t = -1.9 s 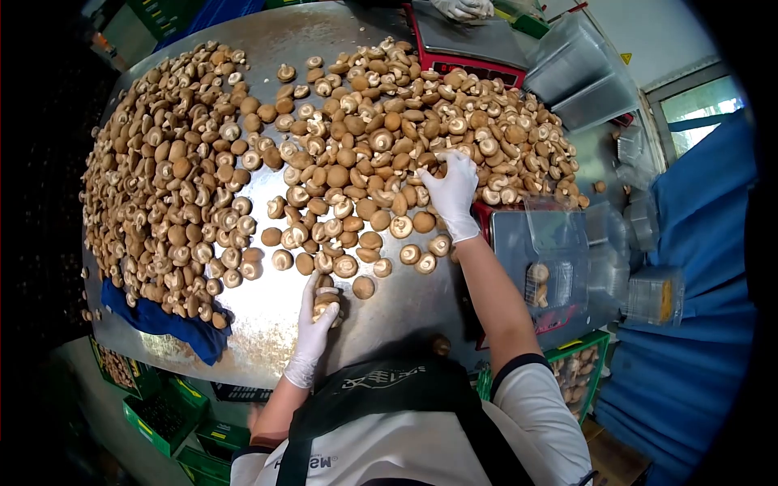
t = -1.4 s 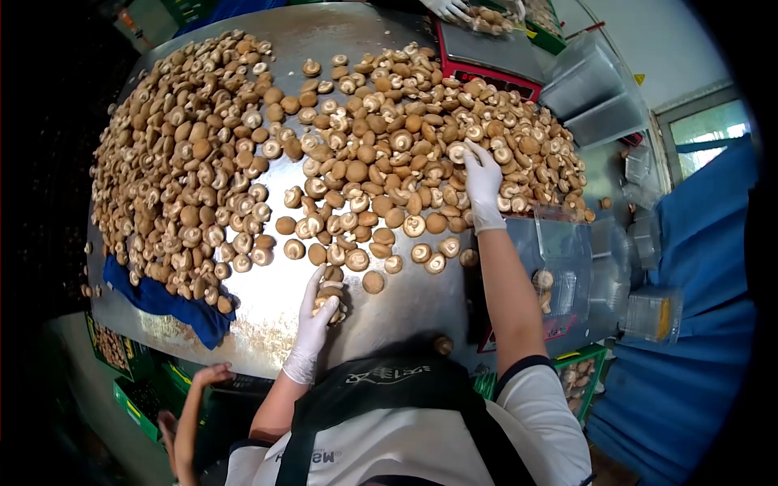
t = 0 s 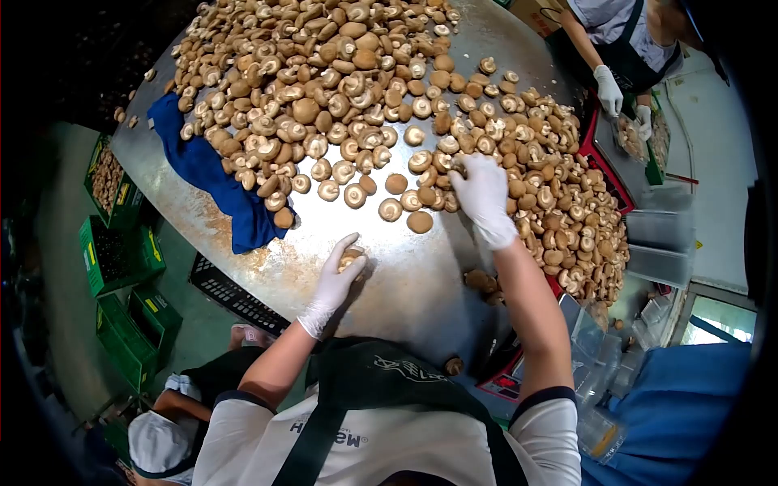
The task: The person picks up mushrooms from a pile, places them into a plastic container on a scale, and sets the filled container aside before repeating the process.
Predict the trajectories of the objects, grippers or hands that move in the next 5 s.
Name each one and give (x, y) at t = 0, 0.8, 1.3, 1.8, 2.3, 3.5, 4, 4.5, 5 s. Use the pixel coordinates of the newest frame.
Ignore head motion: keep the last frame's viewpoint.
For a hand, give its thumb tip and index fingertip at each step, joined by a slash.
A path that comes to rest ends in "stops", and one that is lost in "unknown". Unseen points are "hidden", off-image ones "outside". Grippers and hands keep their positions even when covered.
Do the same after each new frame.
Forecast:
handful of shiitake mushrooms: (353, 260) (253, 270) (335, 244) (347, 262) (255, 258) (364, 270) (388, 256) (393, 288) (378, 281)
left hand: (364, 261)/(358, 237) (245, 256)/(242, 236) (345, 241)/(342, 213) (344, 249)/(357, 245) (244, 245)/(258, 237) (375, 278)/(373, 261) (396, 259)/(398, 251) (393, 270)/(405, 266) (362, 263)/(386, 266)
right hand: (455, 171)/(460, 165) (334, 219)/(337, 203) (420, 179)/(433, 145) (363, 214)/(350, 186) (324, 208)/(323, 198) (471, 183)/(472, 164) (454, 165)/(449, 148) (402, 263)/(403, 237) (401, 251)/(385, 242)

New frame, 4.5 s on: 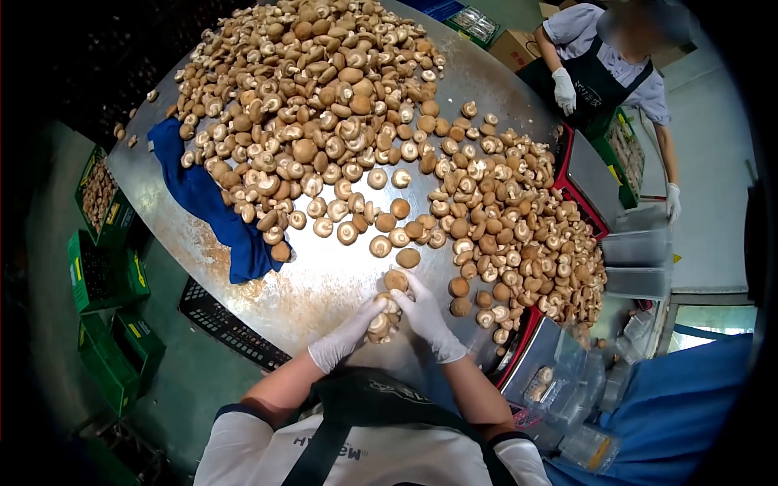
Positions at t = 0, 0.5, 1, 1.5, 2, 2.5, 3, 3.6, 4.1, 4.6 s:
handful of shiitake mushrooms: (384, 318) (372, 312) (358, 310) (351, 305) (350, 301) (395, 338) (543, 389) (547, 381) (552, 381) (559, 376)
pair of shiitake mushrooms: hidden hidden hidden hidden (466, 234) (461, 362) (565, 424) (574, 399) (575, 402) hidden
left hand: (385, 301)/(395, 298) (355, 295)/(377, 298) (349, 295)/(367, 296) (334, 284)/(361, 289) (338, 278)/(369, 285) (403, 323)/(430, 329) (573, 394)/(567, 395) (590, 400)/(569, 376) (594, 386)/(579, 373) (363, 367)/(373, 364)
right hand: (393, 294)/(393, 271) (393, 283)/(377, 275) (467, 180)/(465, 169) (446, 201)/(448, 184) (476, 218)/(463, 215) (473, 352)/(457, 344) (573, 421)/(575, 404) (571, 402)/(580, 390) (572, 401)/(583, 394) (577, 402)/(581, 394)

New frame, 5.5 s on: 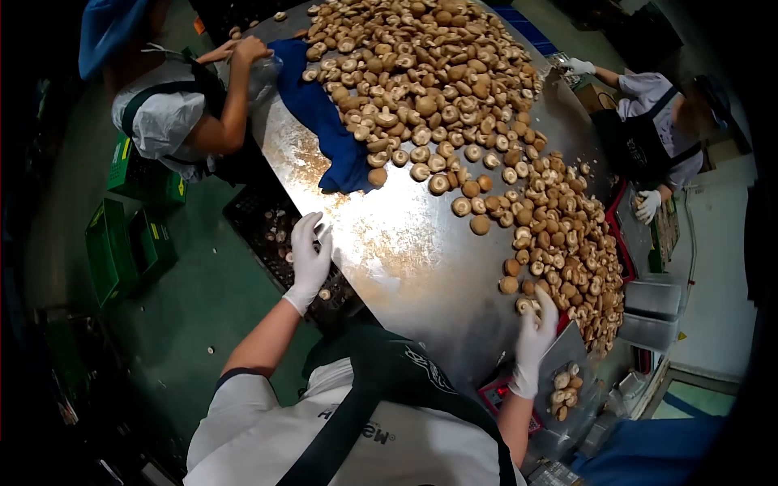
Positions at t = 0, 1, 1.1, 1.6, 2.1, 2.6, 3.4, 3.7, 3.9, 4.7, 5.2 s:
handful of shiitake mushrooms: hidden hidden hidden (409, 223) (350, 154) (377, 118) (365, 164) (410, 223) (420, 245) (419, 282) (413, 271)
pale-capped mushroom: hidden hidden hidden hidden hidden hidden (446, 158) (447, 196) (445, 225) hidden hidden
left hand: (328, 235)/(320, 214) (402, 207)/(406, 196) (387, 204)/(389, 192) (408, 207)/(421, 202) (353, 144)/(354, 128) (381, 116)/(379, 107) (357, 148)/(364, 137) (403, 209)/(414, 203) (411, 221)/(427, 226) (423, 255)/(436, 267) (414, 257)/(422, 260)
right hand: (529, 307)/(538, 290) (495, 208)/(501, 193) (467, 200)/(473, 186) (426, 198)/(428, 186) (427, 153)/(431, 142) (354, 194)/(353, 188) (442, 161)/(445, 147) (452, 193)/(440, 186) (457, 217)/(438, 213) (431, 263)/(425, 259) (424, 168)/(427, 151)

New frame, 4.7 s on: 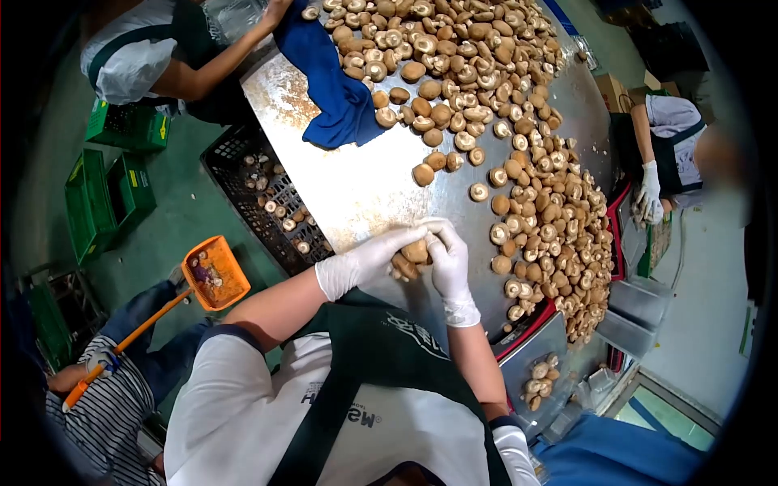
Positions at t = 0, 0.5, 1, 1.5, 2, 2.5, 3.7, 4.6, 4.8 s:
handful of shiitake mushrooms: (411, 256) (403, 252) (386, 212) (393, 193) (389, 198) (394, 190) (403, 187) (406, 179) (403, 175)
handful of brown-capped mushrooms: hidden hidden hidden hidden hidden (439, 66) (402, 60) (395, 61) (455, 109)
left hand: (419, 227)/(430, 241) (407, 227)/(416, 230) (378, 179)/(391, 184) (378, 156)/(404, 152) (382, 159)/(406, 165) (379, 153)/(408, 160) (384, 154)/(408, 158) (388, 150)/(404, 154) (386, 147)/(407, 150)
right hand: (427, 238)/(420, 232) (431, 128)/(437, 110) (493, 149)/(493, 144) (445, 92)/(451, 83) (389, 149)/(378, 125) (451, 59)/(437, 59) (395, 49)/(397, 52) (405, 46)/(390, 49) (495, 95)/(449, 83)

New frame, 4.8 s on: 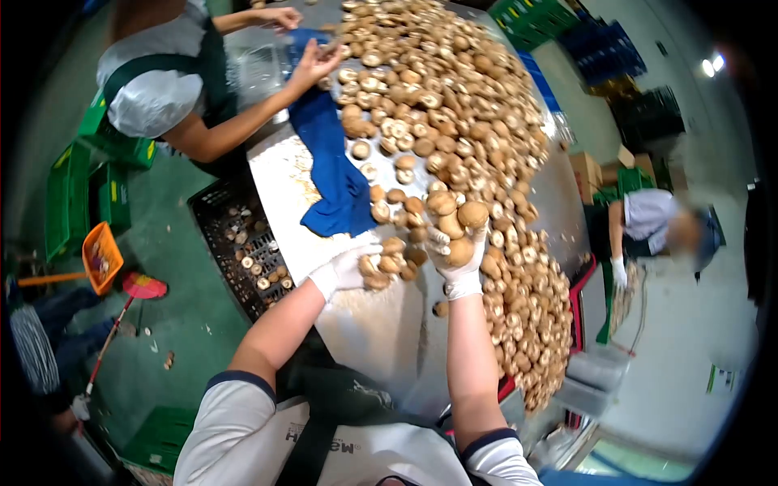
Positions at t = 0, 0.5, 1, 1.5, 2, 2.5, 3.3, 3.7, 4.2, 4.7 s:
handful of shiitake mushrooms: (387, 262) (425, 333) (523, 448) (503, 442) (501, 435) stops
handful of brown-capped mushrooms: (453, 226) (492, 400) (529, 476) (518, 465) (510, 470) hidden hidden hidden hidden hidden
white-stemmed mushroom: hidden hidden hidden hidden hidden (511, 430) (440, 390) (441, 392) (438, 384) (438, 384)
brown-capped mushroom: hidden hidden hidden hidden hidden hidden hidden (510, 460) (418, 395) (416, 396)
white-stemmed mushroom: hidden hidden hidden hidden hidden hidden hidden (531, 463) (441, 420) (443, 419)
small dark mushroom: hidden hidden hidden hidden hidden hidden hidden hidden (428, 394) (430, 378)
left hand: (379, 243)/(398, 246) (433, 329)/(450, 335) (532, 467)/(543, 453) (506, 463)/(529, 449) (503, 463)/(529, 454) (528, 431)/(525, 423) (435, 399)/(453, 389) (442, 396)/(452, 381) (426, 402)/(441, 385) (426, 388)/(436, 369)
right hand: (489, 213)/(451, 198) (516, 398)/(499, 378) (530, 478)/(537, 468) (507, 465)/(524, 459) (507, 477)/(515, 475) outside (522, 460)/(534, 457) (527, 464)/(541, 465) (438, 437)/(453, 420) (515, 447)/(529, 441)

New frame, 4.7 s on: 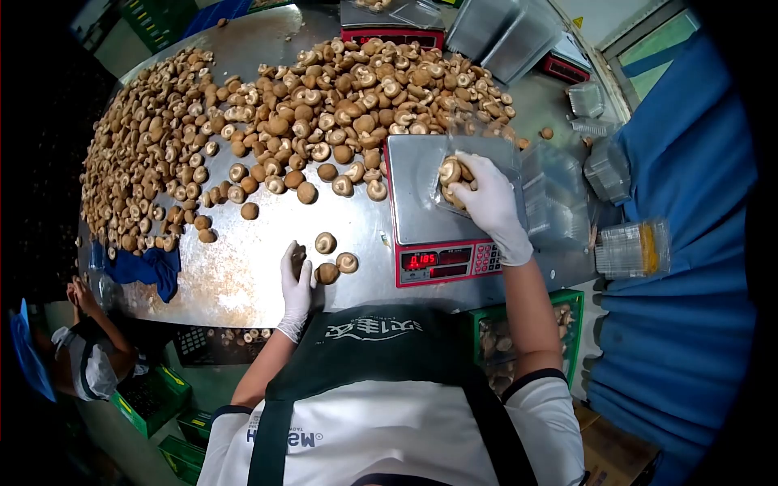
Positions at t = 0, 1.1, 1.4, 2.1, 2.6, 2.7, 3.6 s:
white-stemmed mushroom: (346, 262) (346, 262) (346, 262) (343, 260) (388, 225) (451, 188) hidden
small dark mushroom: (299, 254) (303, 250) (312, 252) (218, 342) hidden hidden hidden
left hand: (308, 262)/(295, 243) (312, 249)/(300, 227) (315, 255)/(313, 236) (219, 339)/(208, 335) (259, 299)/(239, 280) (268, 296)/(248, 274) (299, 205)/(287, 175)
right hand: (459, 180)/(463, 154) (474, 200)/(484, 165) (473, 200)/(479, 162) (348, 269)/(337, 250) (392, 237)/(391, 208) (447, 198)/(451, 171) (582, 227)/(598, 211)

